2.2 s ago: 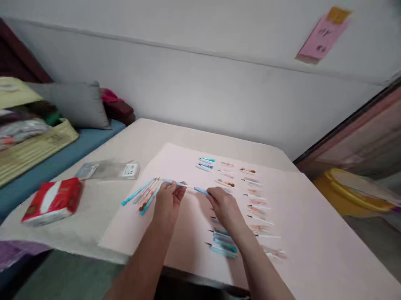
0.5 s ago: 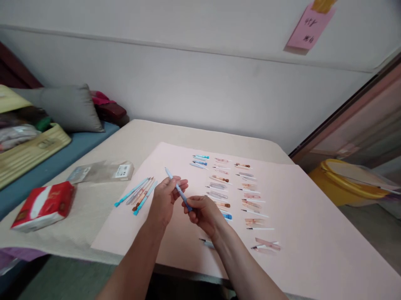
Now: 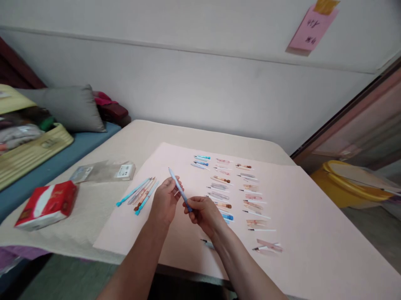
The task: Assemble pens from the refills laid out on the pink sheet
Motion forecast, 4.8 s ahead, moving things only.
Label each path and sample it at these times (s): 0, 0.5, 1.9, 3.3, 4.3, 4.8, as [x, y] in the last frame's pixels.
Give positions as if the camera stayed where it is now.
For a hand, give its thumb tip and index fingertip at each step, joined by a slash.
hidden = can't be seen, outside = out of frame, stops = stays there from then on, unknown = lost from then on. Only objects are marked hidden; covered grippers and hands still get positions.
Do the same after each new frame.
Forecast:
light blue pen with dark blue end: [180, 189] [180, 189] [179, 191] [177, 184] [177, 181] [181, 184]
left hand: [177, 178]/[179, 178] [177, 178]/[177, 178] [179, 181]/[178, 177] [180, 182]/[180, 176] [179, 180]/[179, 179] [183, 183]/[184, 182]
right hand: [187, 200]/[185, 205] [187, 200]/[185, 205] [186, 201]/[184, 207] [182, 209]/[180, 203] [189, 197]/[190, 196] [193, 192]/[190, 199]

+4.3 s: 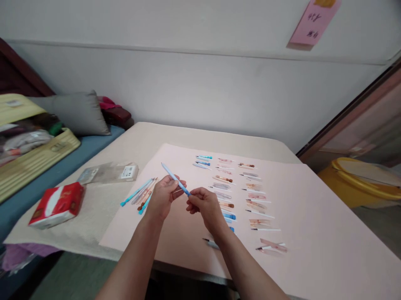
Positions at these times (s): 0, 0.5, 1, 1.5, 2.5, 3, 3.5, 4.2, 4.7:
light blue pen with dark blue end: [177, 181] [182, 183] [189, 191] [187, 194] [182, 198] [162, 184] [155, 198] stops
left hand: [179, 180]/[179, 178] [184, 182]/[184, 182] [190, 187]/[193, 189] [186, 183]/[184, 184] [182, 186]/[182, 183] [162, 201]/[162, 191] [122, 171]/[122, 168] [118, 169]/[121, 174] [149, 194]/[148, 194]
right hand: [189, 196]/[190, 195] [194, 191]/[191, 198] [191, 197]/[191, 202] [188, 200]/[188, 205] [185, 201]/[184, 210] [191, 195]/[190, 204] [217, 180]/[213, 183] [200, 188]/[200, 192] [205, 185]/[202, 190]

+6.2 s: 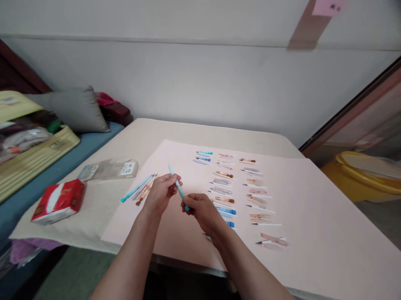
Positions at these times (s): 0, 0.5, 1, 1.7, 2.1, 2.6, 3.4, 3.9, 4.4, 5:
turquoise pen: [179, 187] [174, 184] [170, 183] [162, 185] [153, 179] [150, 192] stops
peach pen with brown end: [147, 191] [147, 191] [147, 191] [147, 191] [147, 191] [147, 191] [166, 180] [177, 181] [169, 180] [151, 180]
left hand: [178, 175]/[180, 178] [172, 172]/[174, 175] [173, 173]/[175, 175] [171, 172]/[172, 176] [153, 182]/[152, 186] [144, 178]/[142, 182] [167, 175]/[162, 179] [179, 178]/[175, 183] [172, 176]/[168, 179] [150, 189]/[151, 188]
right hand: [184, 199]/[183, 206] [189, 193]/[183, 193] [188, 198]/[189, 191] [192, 191]/[192, 190] [199, 184]/[198, 188] [200, 184]/[199, 187] [188, 198]/[187, 188] [183, 204]/[181, 195] [186, 203]/[184, 194] [198, 186]/[197, 186]

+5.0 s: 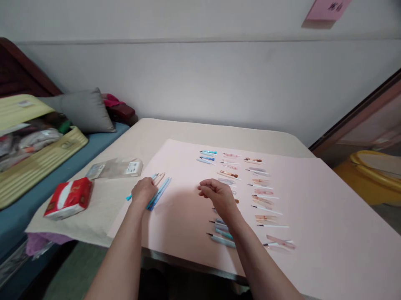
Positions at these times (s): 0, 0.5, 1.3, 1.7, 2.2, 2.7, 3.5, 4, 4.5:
light blue pen with dark blue end: [161, 193] [157, 193] [154, 192] [152, 191] stops
peach pen with brown end: [155, 179] [147, 190] stops
pale blue pen front barrel: [204, 161] [204, 161] [204, 161] [204, 161] [204, 161] [204, 161] [204, 161] [201, 160] [195, 161]
left hand: [154, 188]/[155, 187] [167, 192]/[169, 192] [165, 191]/[168, 189] [165, 193]/[166, 186] [166, 196]/[167, 186] unknown
right hand: [201, 185]/[201, 186] [204, 184]/[203, 184] [210, 180]/[209, 180] [211, 179]/[210, 181] [211, 179]/[210, 180] [236, 171]/[235, 170] [215, 162]/[213, 162] [208, 162]/[207, 161] [201, 165]/[201, 165]

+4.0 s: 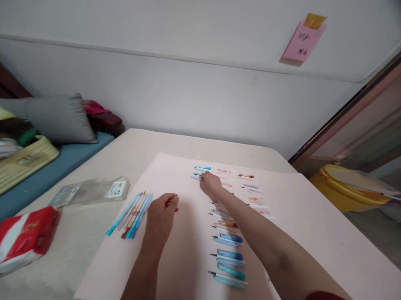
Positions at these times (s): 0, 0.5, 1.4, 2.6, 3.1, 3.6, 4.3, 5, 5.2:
pale blue pen front barrel: [195, 178] [191, 180] [172, 203] [175, 203] [176, 203] [177, 202] [190, 209] [181, 204] [179, 202]
white pen refill: hidden hidden hidden [194, 214] [196, 214] [194, 213] [200, 217] [193, 208] [189, 206]
left hand: [178, 198]/[179, 198] [177, 198]/[178, 196] [166, 197]/[165, 194] [169, 199]/[169, 196] [170, 198]/[169, 196] [172, 196]/[171, 197] [186, 202]/[187, 204] [175, 198]/[175, 200] [173, 197]/[173, 198]
right hand: [204, 180]/[203, 179] [197, 185]/[197, 184] [210, 192]/[205, 184] [213, 221]/[207, 225] [214, 221]/[209, 225] [210, 221]/[205, 224] [201, 217]/[200, 215] [205, 176]/[203, 177] [200, 177]/[200, 176]

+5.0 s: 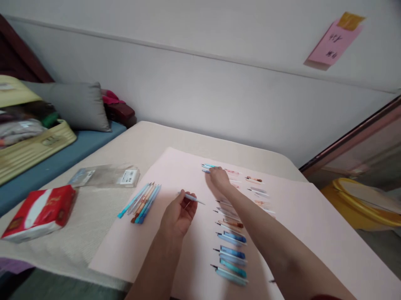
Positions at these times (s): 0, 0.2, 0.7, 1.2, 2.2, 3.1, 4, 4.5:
pale blue pen front barrel: [190, 197] [188, 195] [184, 194] [186, 194] [198, 201] [207, 208] [204, 206] [205, 205]
blue pen rear barrel: [206, 171] [206, 171] [208, 201] [204, 204] [217, 221] [229, 231] [223, 234] [224, 233]
left hand: [185, 191]/[185, 192] [183, 190]/[183, 191] [179, 190]/[178, 191] [181, 189]/[182, 190] [196, 192]/[198, 195] [207, 201]/[207, 204] [206, 203]/[202, 195] [210, 204]/[203, 196]
right hand: [213, 174]/[211, 174] [208, 174]/[208, 173] [220, 204]/[214, 205] [212, 207]/[209, 211] [222, 214]/[217, 218] [221, 228]/[223, 235] [219, 224]/[214, 238] [220, 225]/[214, 238]

